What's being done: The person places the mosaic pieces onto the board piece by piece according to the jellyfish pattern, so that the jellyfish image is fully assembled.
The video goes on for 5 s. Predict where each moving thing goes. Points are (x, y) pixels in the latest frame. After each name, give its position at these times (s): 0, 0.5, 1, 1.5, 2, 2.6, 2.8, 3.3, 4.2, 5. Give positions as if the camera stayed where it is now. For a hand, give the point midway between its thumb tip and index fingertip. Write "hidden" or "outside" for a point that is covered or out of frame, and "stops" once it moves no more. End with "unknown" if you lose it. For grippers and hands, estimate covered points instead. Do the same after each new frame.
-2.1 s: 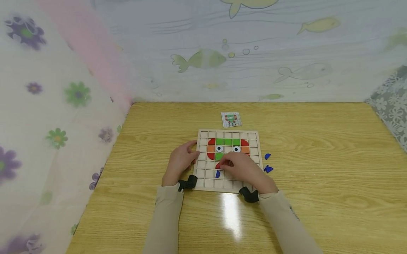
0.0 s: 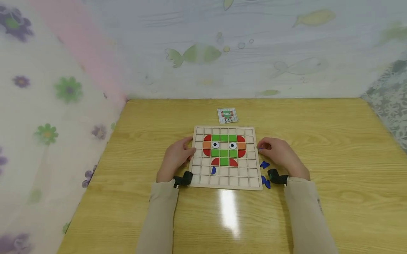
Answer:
blue half-circle mosaic piece: (253, 153) (247, 153) (223, 169) (214, 180) stops
blue half-circle mosaic piece: (263, 164) (263, 164) (263, 164) (263, 164) (263, 164) (263, 164) (263, 164) (263, 164) (263, 164) (261, 156)
right hand: (256, 150) (244, 150) (219, 165) (210, 175) (208, 178) (210, 177) (211, 178) (219, 165) (259, 159) (259, 154)

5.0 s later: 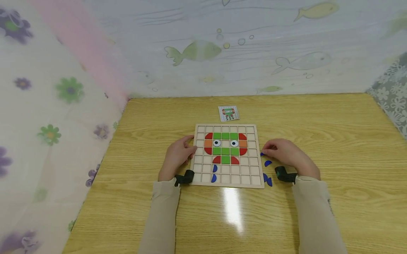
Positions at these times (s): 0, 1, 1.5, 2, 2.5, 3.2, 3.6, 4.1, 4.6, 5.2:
blue half-circle mosaic piece: (262, 154) (238, 153) (233, 157) hidden hidden (227, 169) stops
right hand: (261, 152) (236, 152) (227, 160) (225, 157) (222, 162) (221, 166) (221, 167) (221, 170) (222, 172) (226, 167)

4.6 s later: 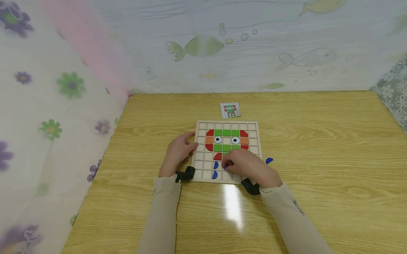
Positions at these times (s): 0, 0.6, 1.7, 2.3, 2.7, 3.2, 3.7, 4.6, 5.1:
blue half-circle mosaic piece: (269, 160) (269, 160) (269, 160) (267, 157) (266, 153) (267, 150) (265, 148) (237, 163) (231, 173)
right hand: (223, 170) (227, 164) (259, 155) (263, 159) (262, 155) (265, 151) (262, 149) (233, 159) (227, 169)

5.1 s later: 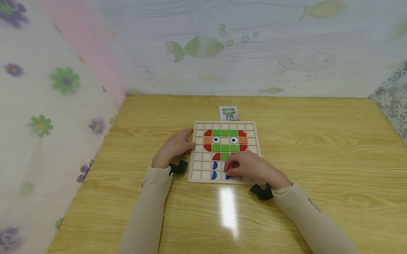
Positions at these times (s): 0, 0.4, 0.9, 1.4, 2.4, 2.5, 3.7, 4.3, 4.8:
blue half-circle mosaic piece: (269, 185) (269, 185) (269, 185) (269, 185) (269, 185) (269, 185) (271, 177) (270, 170) (268, 164)
right hand: (225, 173) (223, 173) (222, 172) (223, 177) (249, 166) (252, 166) (265, 177) (267, 171) (265, 165)

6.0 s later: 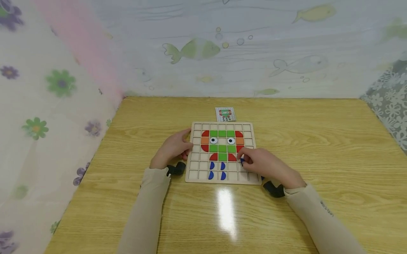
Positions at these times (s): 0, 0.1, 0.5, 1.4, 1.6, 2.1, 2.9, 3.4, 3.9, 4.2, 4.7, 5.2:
blue half-circle mosaic piece: (242, 162) (240, 161) (235, 163) (232, 165) stops
blue half-circle mosaic piece: (263, 178) (263, 178) (263, 178) (263, 178) (263, 178) (263, 178) (263, 178) (263, 173) (267, 169) (266, 167) (261, 162) (242, 170)
right hand: (239, 162) (237, 162) (232, 163) (230, 165) (230, 165) (232, 163) (257, 168) (260, 173) (263, 169) (262, 169) (258, 163) (239, 168)

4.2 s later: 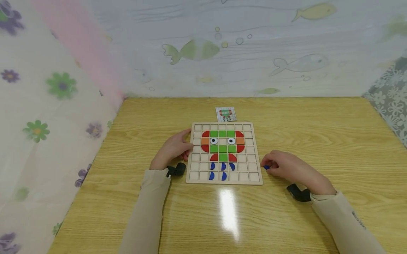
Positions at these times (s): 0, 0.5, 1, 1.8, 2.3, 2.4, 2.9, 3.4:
blue half-circle mosaic piece: (266, 167) (262, 162) (243, 170) (234, 177) stops
right hand: (263, 169) (258, 164) (239, 168) (230, 172) (230, 173) (229, 173) stops

